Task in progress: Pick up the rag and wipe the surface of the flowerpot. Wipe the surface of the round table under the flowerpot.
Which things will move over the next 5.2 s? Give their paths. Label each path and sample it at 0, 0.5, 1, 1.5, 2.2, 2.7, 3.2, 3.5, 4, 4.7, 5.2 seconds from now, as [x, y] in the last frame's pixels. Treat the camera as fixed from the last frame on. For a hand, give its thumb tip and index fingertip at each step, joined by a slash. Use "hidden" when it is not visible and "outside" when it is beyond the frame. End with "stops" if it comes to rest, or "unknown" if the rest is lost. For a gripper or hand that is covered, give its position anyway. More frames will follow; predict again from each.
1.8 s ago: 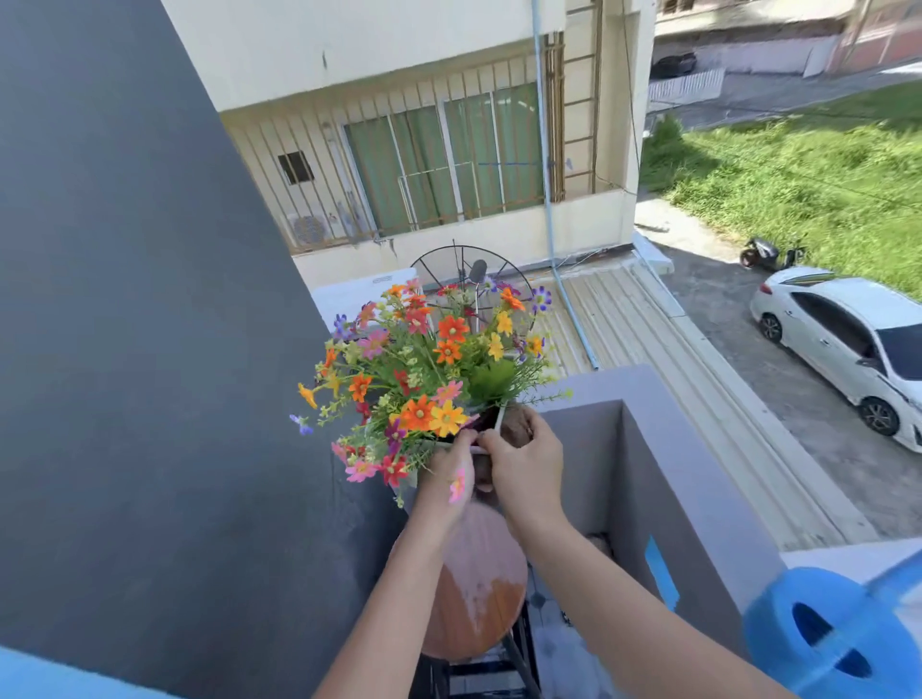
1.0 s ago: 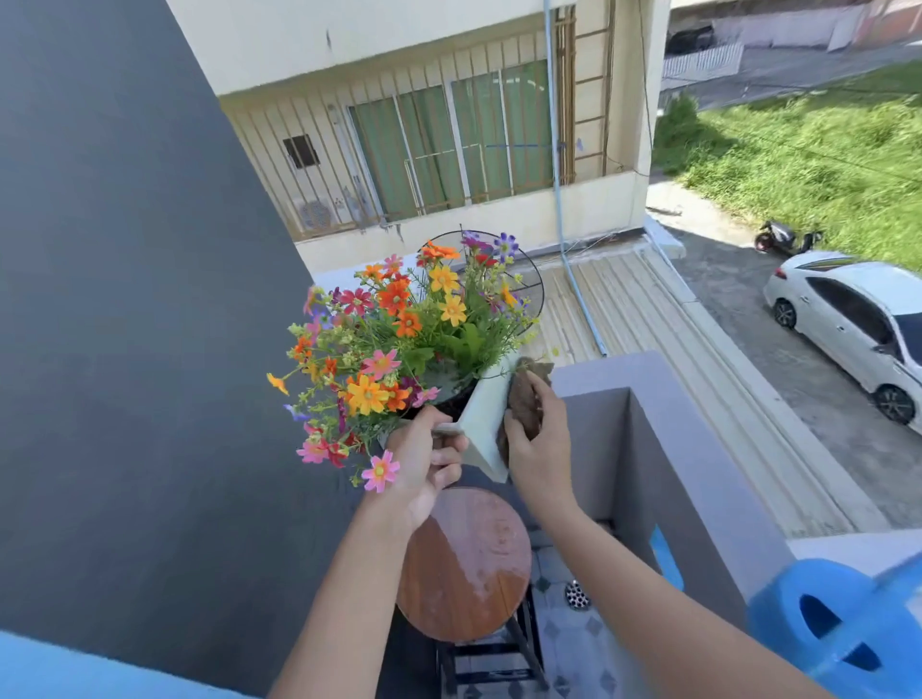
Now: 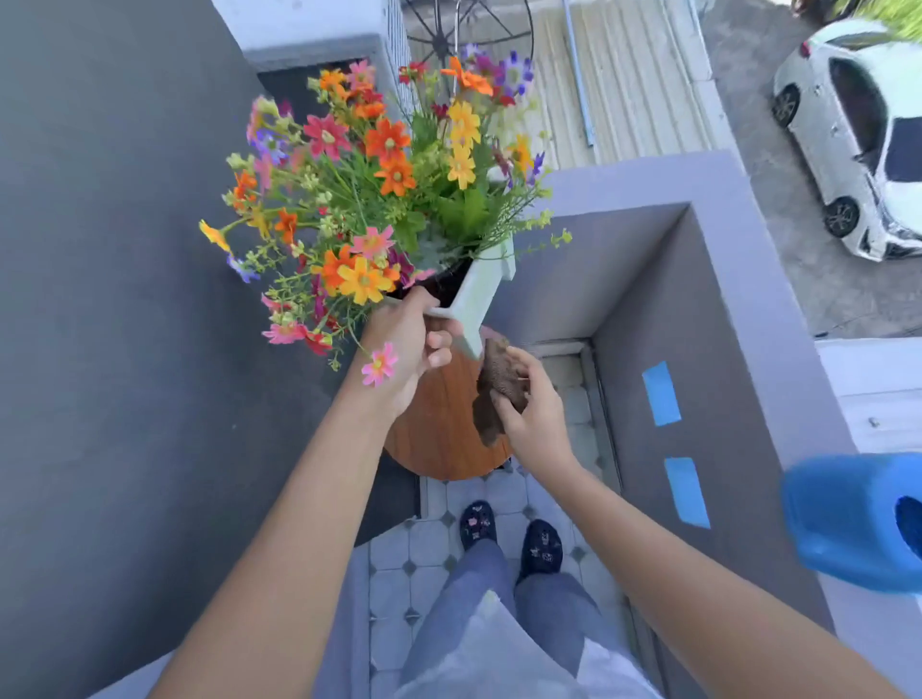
white flowerpot with colorful flowers: [403, 228] [357, 238] [356, 223] [346, 228] [336, 228] [338, 231] [337, 235] [345, 241] [355, 245] [358, 252] [347, 255]
brown rag: [497, 386] [407, 428] [492, 358] [401, 404] [386, 414] [411, 358] [472, 324] [399, 438] [516, 383] [545, 390] [497, 397]
left hand: [433, 305]/[437, 314] [394, 300]/[400, 307] [395, 284]/[399, 290] [383, 289]/[387, 293] [374, 282]/[379, 288] [374, 284]/[378, 289] [375, 290]/[379, 295] [385, 298]/[391, 303] [393, 304]/[400, 310] [395, 311]/[402, 316] [387, 313]/[395, 318]
right hand: [499, 399]/[505, 354] [421, 469]/[404, 440] [505, 381]/[494, 362] [410, 425]/[395, 405] [389, 439]/[377, 422] [415, 382]/[402, 361] [477, 352]/[474, 324] [405, 474]/[392, 445] [519, 417]/[515, 385] [550, 408]/[555, 393] [505, 405]/[518, 382]

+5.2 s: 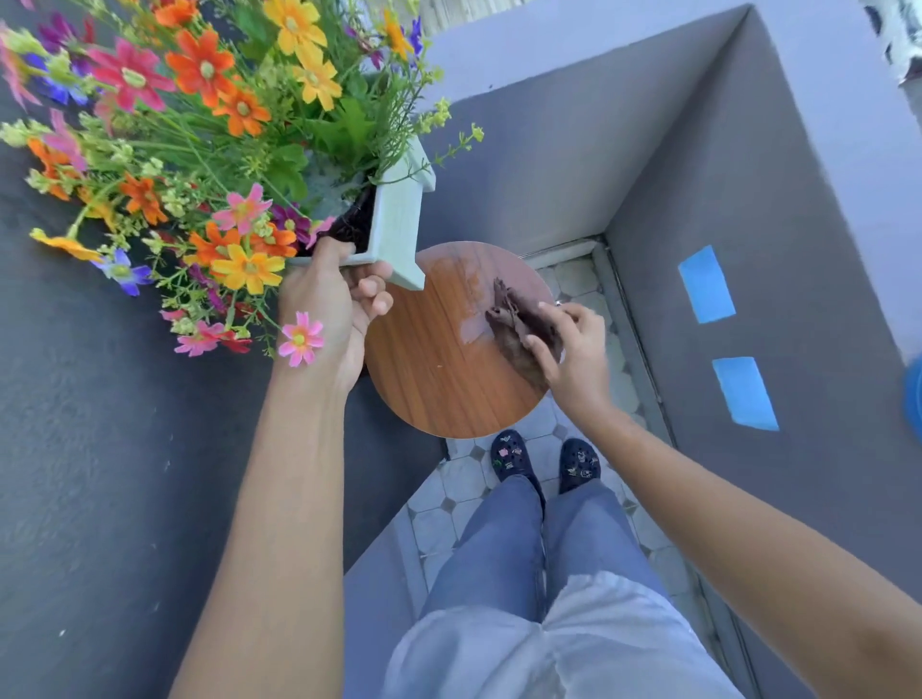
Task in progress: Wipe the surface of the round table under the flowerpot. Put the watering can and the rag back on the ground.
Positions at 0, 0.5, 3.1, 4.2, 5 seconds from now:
white flowerpot with colorful flowers: [267, 170] [259, 165] [433, 329] [442, 333] [442, 333]
brown rag: [519, 331] [522, 266] [583, 381] outside outside
blue watering can: [913, 399] [913, 399] [913, 399] [913, 399] outside
left hand: [352, 251]/[365, 257] [349, 246]/[361, 254] [502, 386]/[517, 388] outside outside
right hand: [531, 339]/[542, 308] [538, 289]/[531, 259] [594, 396]/[589, 377] outside outside

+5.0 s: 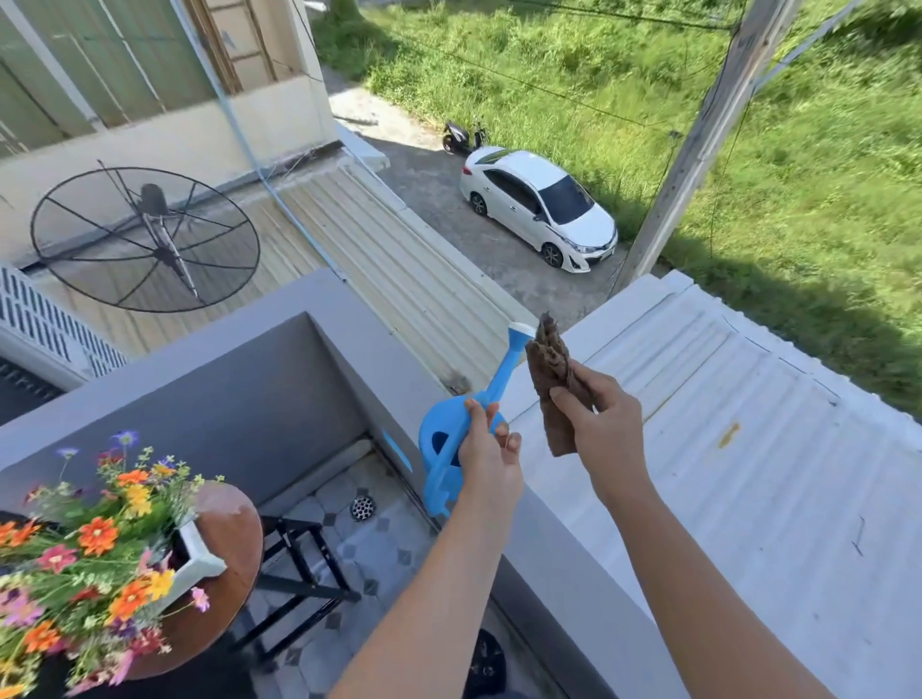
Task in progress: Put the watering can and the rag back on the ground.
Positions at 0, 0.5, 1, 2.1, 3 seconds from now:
brown rag: [555, 383] [433, 410] [346, 492] [389, 523] [357, 518]
blue watering can: [455, 440] [360, 455] [325, 497] [369, 530] [367, 535]
left hand: [475, 397]/[493, 404] [347, 403]/[359, 419] [309, 470]/[325, 492] [358, 530]/[363, 536] [349, 532]/[343, 524]
right hand: [557, 393]/[561, 361] [435, 416]/[431, 391] [342, 489]/[345, 473] [388, 536]/[390, 512] [375, 533]/[367, 518]

